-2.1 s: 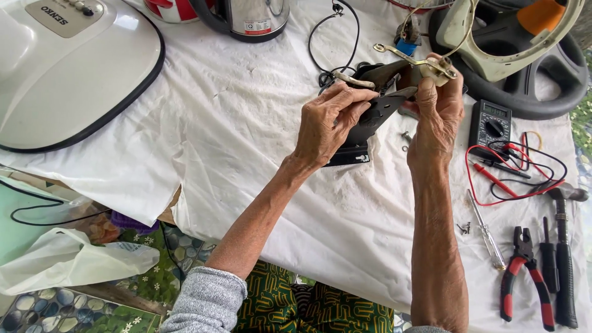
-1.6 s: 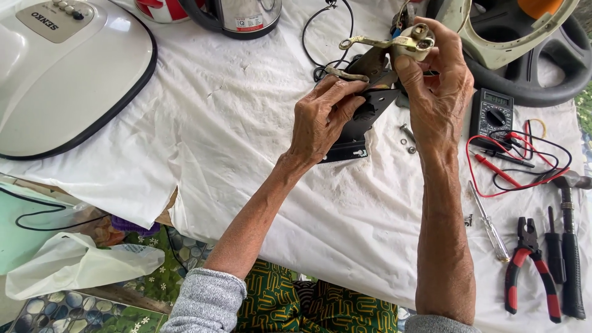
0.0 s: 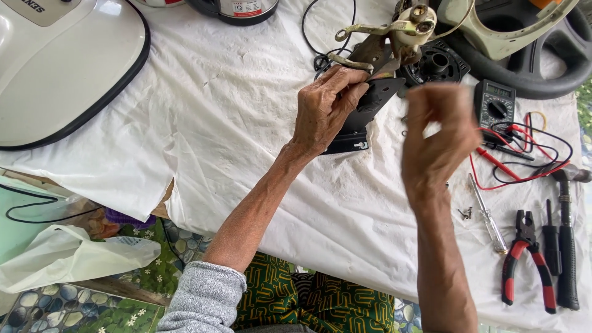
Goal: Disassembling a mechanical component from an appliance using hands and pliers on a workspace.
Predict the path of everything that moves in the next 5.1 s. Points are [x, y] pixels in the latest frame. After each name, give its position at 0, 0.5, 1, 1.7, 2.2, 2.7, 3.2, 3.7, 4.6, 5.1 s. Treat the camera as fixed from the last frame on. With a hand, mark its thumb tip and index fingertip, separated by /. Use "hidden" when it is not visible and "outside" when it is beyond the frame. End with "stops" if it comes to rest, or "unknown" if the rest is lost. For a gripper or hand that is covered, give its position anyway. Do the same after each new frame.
left hand: [367, 83]/[371, 78] [371, 91]/[374, 88] [377, 84]/[375, 87] [373, 86]/[376, 87] [373, 85]/[375, 88] [370, 85]/[371, 89] stops
right hand: [411, 84]/[415, 90] [358, 118]/[388, 111] [374, 102]/[369, 132] [368, 104]/[376, 122] [359, 112]/[386, 114] [367, 113]/[386, 114] [377, 109]/[370, 123] [388, 101]/[359, 123] [372, 107]/[372, 120] [362, 111]/[377, 125]

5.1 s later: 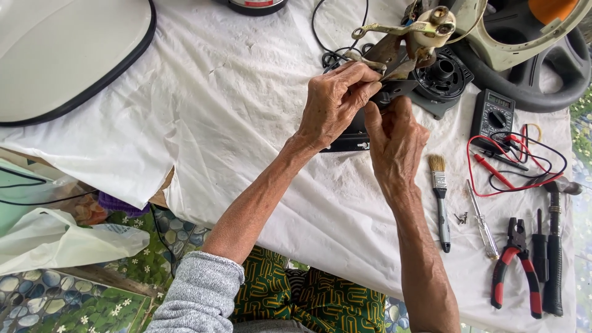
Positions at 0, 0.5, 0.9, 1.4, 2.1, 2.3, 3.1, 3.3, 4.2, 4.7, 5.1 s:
long steel bolt: [418, 131] [418, 131] [418, 131] [418, 131] [418, 131] [418, 131] [418, 131] [418, 131] [418, 131] [430, 127] [415, 109]
left hand: [379, 88]/[379, 86] [377, 87]/[376, 86] [375, 86]/[374, 83] [373, 81]/[370, 81] [371, 82]/[366, 81] [374, 81]/[368, 81] [379, 90]/[377, 87] [376, 90]/[376, 86] [379, 92]/[376, 92] stops
right hand: [368, 106]/[382, 121] [361, 109]/[377, 114] [371, 108]/[367, 114] [384, 110]/[373, 125] [375, 105]/[368, 120] [398, 97]/[357, 119] [375, 106]/[374, 119] [393, 99]/[362, 118] [425, 137]/[427, 133] [435, 115]/[435, 102] [428, 114]/[443, 109]

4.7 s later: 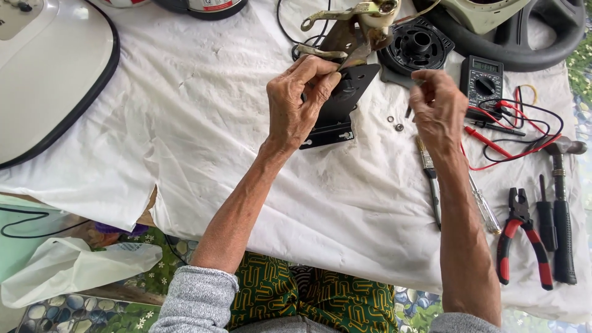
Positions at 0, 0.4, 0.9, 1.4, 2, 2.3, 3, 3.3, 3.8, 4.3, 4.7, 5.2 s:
black metal fan bracket with cream plastic mechanism: [350, 74] [349, 74] [347, 73] [345, 72] [345, 74] [337, 87] [325, 85] [321, 89] [326, 92] [333, 100] [331, 88] [331, 86]
long steel bolt: [412, 103] [382, 88] [368, 88] [365, 87] [362, 90] [332, 115] [311, 117] [303, 117] [306, 121] [305, 104] [295, 75] [298, 76]
left hand: [340, 77]/[339, 79] [340, 78]/[338, 79] [338, 75]/[336, 75] [337, 76]/[336, 74] [332, 69]/[337, 72] [328, 74]/[331, 74] [294, 148]/[291, 113] [293, 128]/[295, 122] [308, 135]/[300, 130] [287, 105]/[292, 102] [278, 73]/[280, 65] [287, 76]/[287, 73]
right hand: [416, 88]/[415, 75] [398, 92]/[413, 84] [368, 100]/[377, 105] [380, 93]/[380, 88] [376, 98]/[375, 68] [337, 118]/[351, 95] [316, 114]/[340, 101] [309, 125]/[331, 100] [339, 136]/[331, 83] [317, 154]/[318, 107] [306, 133]/[327, 91] [302, 128]/[320, 100]

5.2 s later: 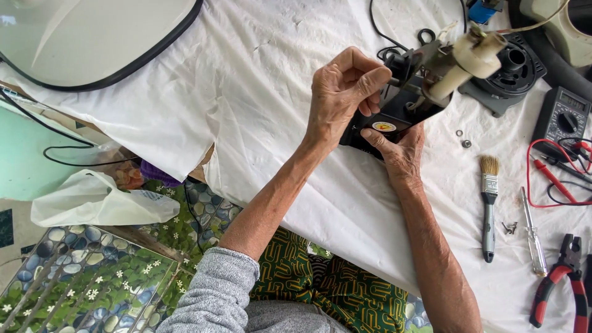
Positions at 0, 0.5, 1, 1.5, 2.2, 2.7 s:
long steel bolt: [398, 83] [399, 85] [400, 88] [405, 90] [409, 87] [411, 84]
left hand: [385, 80]/[380, 76] [384, 82]/[383, 73] [386, 86]/[385, 79] [394, 90]/[389, 79] [394, 87]/[386, 80] [398, 86]/[392, 77]
right hand: [365, 134]/[390, 108] [364, 133]/[387, 115] [435, 123]/[449, 109] [429, 124]/[436, 108] [425, 122]/[439, 103] [429, 125]/[446, 104]

